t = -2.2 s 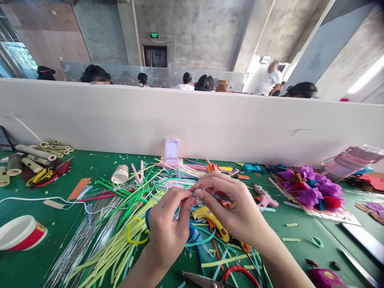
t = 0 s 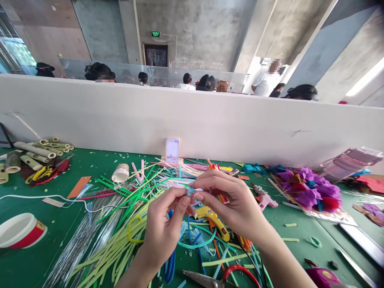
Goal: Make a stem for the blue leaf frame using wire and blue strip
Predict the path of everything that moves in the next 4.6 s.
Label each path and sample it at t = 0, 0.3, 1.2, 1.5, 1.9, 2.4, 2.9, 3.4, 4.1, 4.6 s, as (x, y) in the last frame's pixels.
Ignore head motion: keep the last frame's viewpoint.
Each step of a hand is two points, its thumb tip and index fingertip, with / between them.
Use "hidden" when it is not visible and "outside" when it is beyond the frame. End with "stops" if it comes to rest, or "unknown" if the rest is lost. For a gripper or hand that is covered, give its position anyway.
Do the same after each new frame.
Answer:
blue leaf frame with wire stem: (170, 260) (166, 262) (163, 253) (163, 254) (185, 230) (171, 253) (185, 228) (188, 234) (185, 247) (184, 245)
light blue fuzzy strip: (193, 192) (193, 193) (192, 207) (192, 206) (190, 199) (192, 195) (198, 196) (188, 192) stops
left hand: (189, 198)/(193, 202) (192, 198)/(196, 209) (192, 209)/(196, 222) (193, 205)/(198, 219) (193, 204)/(193, 208) (191, 203)/(195, 207) (189, 202)/(197, 210) (193, 204)/(188, 202) (191, 201)/(193, 196) (188, 199)/(199, 215)
right hand: (196, 195)/(192, 192) (196, 191)/(195, 193) (193, 208)/(191, 204) (193, 206)/(192, 204) (190, 195)/(196, 198) (193, 202)/(190, 196) (196, 199)/(193, 193) (188, 195)/(190, 195) (187, 191)/(190, 192) (188, 196)/(187, 197)

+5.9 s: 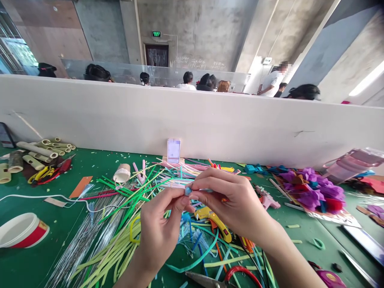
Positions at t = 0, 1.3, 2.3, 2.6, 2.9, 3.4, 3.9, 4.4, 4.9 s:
blue leaf frame with wire stem: (185, 230) (179, 251) (178, 264) (188, 257) (194, 240) (182, 253) (159, 265) (191, 232) (182, 257)
light blue fuzzy strip: (190, 191) (192, 198) (195, 198) (196, 193) (196, 197) (195, 194) (193, 195) (193, 188) (194, 198)
left hand: (186, 198)/(191, 200) (191, 200)/(196, 213) (192, 201)/(199, 216) (196, 199)/(194, 201) (193, 204)/(197, 211) (198, 202)/(199, 195) (193, 201)/(204, 203) (192, 197)/(193, 197) (193, 202)/(204, 210)
right hand: (192, 192)/(191, 195) (192, 200)/(192, 196) (196, 196)/(196, 197) (196, 187)/(197, 191) (195, 194)/(198, 199) (191, 186)/(195, 191) (197, 195)/(196, 195) (193, 185)/(194, 189) (194, 194)/(193, 193)

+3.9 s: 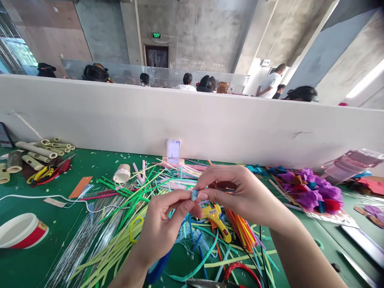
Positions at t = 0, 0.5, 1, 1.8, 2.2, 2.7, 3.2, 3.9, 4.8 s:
blue leaf frame with wire stem: (161, 264) (193, 232) (184, 256) (186, 260) (179, 260) (170, 259) (193, 240) (195, 234) (186, 242)
left hand: (194, 201)/(205, 203) (193, 197)/(194, 196) (195, 202)/(205, 210) (198, 204)/(206, 209) (197, 197)/(193, 193) (195, 196)/(202, 203) (192, 196)/(193, 199) (195, 198)/(195, 191) (188, 200)/(202, 200)
right hand: (198, 194)/(197, 195) (194, 185)/(195, 189) (196, 194)/(195, 193) (199, 197)/(199, 199) (196, 184)/(198, 187) (201, 187)/(197, 188) (195, 185)/(195, 188) (194, 188)/(195, 190) (191, 194)/(192, 195)

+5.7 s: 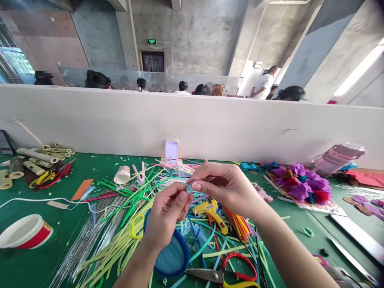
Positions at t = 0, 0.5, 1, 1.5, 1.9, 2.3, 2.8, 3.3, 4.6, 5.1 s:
blue leaf frame with wire stem: (172, 250) (176, 249) (169, 260) (192, 242) (181, 247) (202, 227) (189, 241) (188, 227) (185, 240) (198, 231)
light blue fuzzy strip: (189, 189) (191, 187) (196, 191) (194, 186) (199, 190) (197, 186) (193, 187) (190, 185) (192, 185) (191, 180)
left hand: (188, 190)/(192, 199) (192, 196)/(192, 198) (193, 201)/(197, 216) (193, 198)/(195, 202) (196, 201)/(200, 214) (203, 200)/(196, 197) (199, 201)/(203, 211) (192, 193)/(192, 192) (194, 193)/(199, 198) (192, 205)/(194, 196)
right hand: (190, 183)/(189, 185) (191, 180)/(193, 183) (197, 188)/(195, 187) (194, 184)/(195, 184) (200, 186)/(198, 188) (196, 178)/(198, 184) (195, 183)/(196, 186) (187, 183)/(191, 189) (192, 185)/(192, 190) (191, 176)/(193, 181)

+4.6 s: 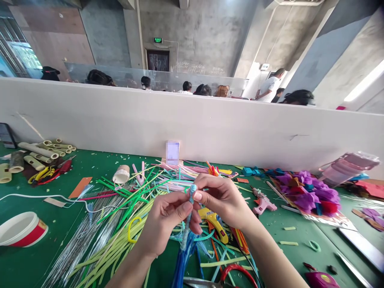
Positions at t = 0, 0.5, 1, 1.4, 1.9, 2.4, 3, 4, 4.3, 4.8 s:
blue leaf frame with wire stem: (182, 258) (197, 244) (167, 273) (169, 274) (208, 244) (181, 240) (152, 283) (174, 227) (166, 244) (156, 240)
light blue fuzzy strip: (193, 194) (192, 187) (191, 188) (186, 185) (196, 186) (199, 181) (193, 185) (212, 173) (206, 171) (207, 168)
left hand: (194, 203)/(200, 208) (192, 214)/(194, 203) (187, 216)/(197, 224) (190, 217)/(189, 221) (160, 205)/(163, 194) (175, 236)/(176, 224) unknown
right hand: (192, 194)/(192, 200) (192, 183)/(194, 189) (192, 185)/(191, 190) (188, 181)/(182, 192) (193, 183)/(196, 192) (198, 174)/(201, 183) (197, 176)/(193, 180) (212, 167)/(213, 174) (207, 166)/(210, 173) (209, 163)/(211, 166)

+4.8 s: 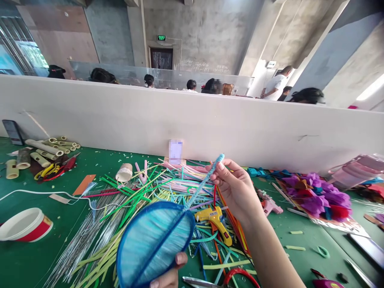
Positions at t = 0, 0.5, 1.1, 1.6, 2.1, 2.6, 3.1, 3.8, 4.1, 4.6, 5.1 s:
blue leaf frame with wire stem: (159, 242) (174, 211) (178, 241) (163, 236) (175, 217) (195, 246) (177, 247) (174, 234) (175, 230) (166, 231) (161, 232)
left hand: (172, 253)/(172, 261) (160, 240)/(165, 230) (158, 231)/(159, 216) unknown
right hand: (216, 164)/(218, 167) (217, 165)/(217, 163) (214, 168)/(216, 167) (220, 162)/(219, 155) (220, 163)/(222, 160) (214, 170)/(217, 167) (220, 168)/(222, 165) (219, 167)/(221, 163) (217, 168)/(218, 166) (210, 173)/(209, 169) (209, 175)/(210, 168)

